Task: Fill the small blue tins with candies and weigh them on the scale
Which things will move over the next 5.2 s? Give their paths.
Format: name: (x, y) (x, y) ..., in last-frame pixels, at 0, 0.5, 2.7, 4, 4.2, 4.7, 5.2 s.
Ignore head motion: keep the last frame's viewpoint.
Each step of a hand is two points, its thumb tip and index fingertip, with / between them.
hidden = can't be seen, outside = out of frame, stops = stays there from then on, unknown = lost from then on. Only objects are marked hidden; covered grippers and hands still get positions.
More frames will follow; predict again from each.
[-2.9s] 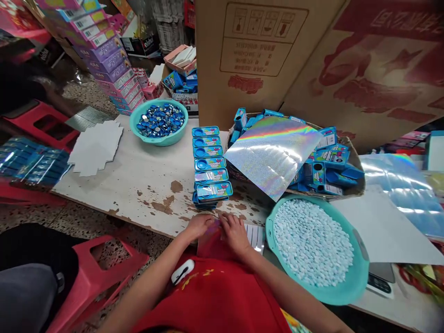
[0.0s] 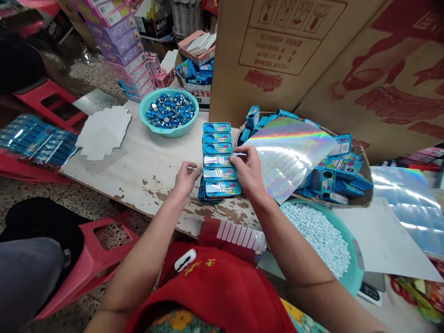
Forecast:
small holographic sticker: hidden hidden hidden hidden (206, 238) (210, 138) (212, 145)
left hand: (198, 171)/(194, 171) (210, 216)/(211, 219) (191, 185)/(188, 185) (202, 216)/(203, 220) (203, 238)/(209, 227) (202, 128)/(202, 127) (201, 143)/(199, 139)
right hand: (237, 156)/(238, 153) (219, 228)/(213, 217) (255, 167)/(256, 161) (211, 233)/(211, 236) (214, 237)/(216, 241) (216, 129)/(220, 134) (220, 135)/(225, 129)

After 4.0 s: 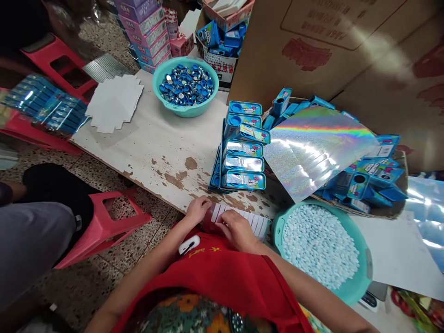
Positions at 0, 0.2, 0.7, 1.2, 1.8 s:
small holographic sticker: hidden (216, 226) (232, 118) (230, 127) (238, 123)
left hand: (210, 202)/(210, 206) (217, 229)/(222, 217) (234, 100)/(233, 98) (222, 123)/(220, 118) (212, 205)/(211, 211)
right hand: (219, 221)/(219, 224) (230, 229)/(233, 234) (250, 104)/(253, 111) (247, 115)/(254, 108) (217, 213)/(215, 202)

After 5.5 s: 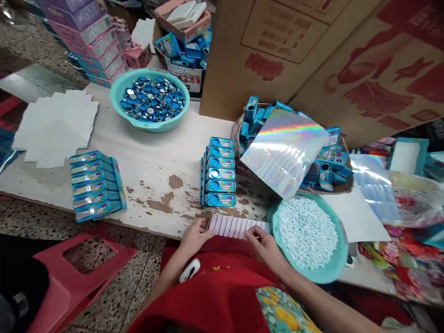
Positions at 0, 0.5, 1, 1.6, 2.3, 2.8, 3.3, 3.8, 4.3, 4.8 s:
holographic sticker strip sheet: (234, 231) (212, 234) (198, 241) (208, 265) (209, 277) (220, 244) (217, 237) (217, 235) (222, 255) (222, 255)
small holographic sticker: hidden hidden hidden hidden hidden hidden hidden hidden (260, 231) (241, 218)
left hand: (210, 230)/(206, 226) (192, 229)/(190, 231) unknown

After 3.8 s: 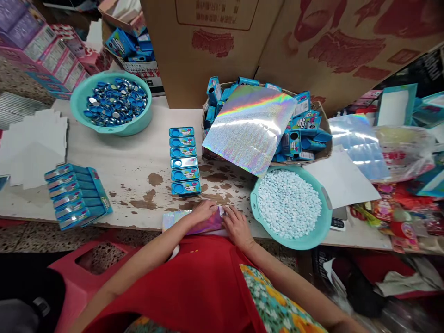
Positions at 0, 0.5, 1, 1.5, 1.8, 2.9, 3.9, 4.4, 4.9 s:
holographic sticker strip sheet: (196, 222) (184, 238) (184, 238) (184, 238) (184, 238) (184, 238) (189, 234) (191, 224) (179, 232)
small holographic sticker: hidden (229, 211) (202, 202) (179, 197) (179, 192) (187, 188) stops
small holographic sticker: hidden hidden hidden hidden hidden hidden hidden (217, 218) (203, 196)
left hand: (218, 207)/(215, 213) (227, 214)/(229, 213) (202, 213)/(200, 209) (166, 199)/(170, 203) (165, 191)/(169, 187) (169, 186)/(171, 189) (207, 215)/(206, 220) (207, 207)/(206, 212) (197, 199)/(198, 205)
right hand: (225, 221)/(221, 217) (228, 208)/(233, 212) (202, 199)/(209, 203) (183, 192)/(187, 196) (183, 186)/(187, 191) (186, 185)/(199, 179) (214, 218)/(212, 210) (219, 219)/(220, 222) (204, 194)/(208, 197)

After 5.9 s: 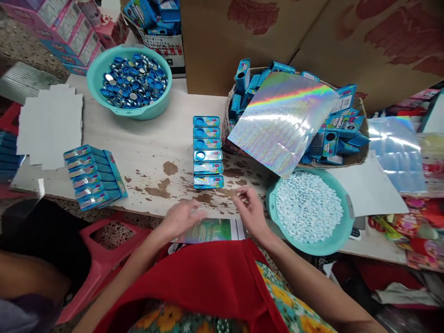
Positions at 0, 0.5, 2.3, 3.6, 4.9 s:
holographic sticker strip sheet: (210, 230) (208, 224) (206, 229) (212, 215) (209, 228)
small holographic sticker: hidden hidden hidden (231, 214) (207, 143)
left hand: (205, 211)/(201, 209) (219, 209)/(218, 213) unknown
right hand: (236, 197)/(236, 193) (230, 217)/(224, 207) unknown

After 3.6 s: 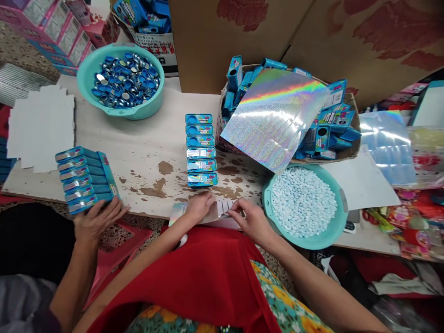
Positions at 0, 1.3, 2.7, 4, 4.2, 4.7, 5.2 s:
holographic sticker strip sheet: (206, 213) (201, 225) (209, 208) (209, 214) (209, 214) (208, 209) (209, 217)
small holographic sticker: (224, 211) (198, 140) stops
small holographic sticker: hidden hidden (215, 213) (195, 130) stops
left hand: (188, 209)/(190, 206) (181, 169)/(177, 173) (209, 196)/(209, 201) (187, 137)/(186, 133) (174, 160)/(174, 164) (207, 200)/(206, 203) (206, 198)/(210, 196)
right hand: (228, 211)/(231, 214) (223, 151)/(219, 144) (221, 213)/(222, 215) (205, 126)/(206, 121) (223, 147)/(219, 137) (214, 210)/(209, 199) (225, 204)/(228, 209)

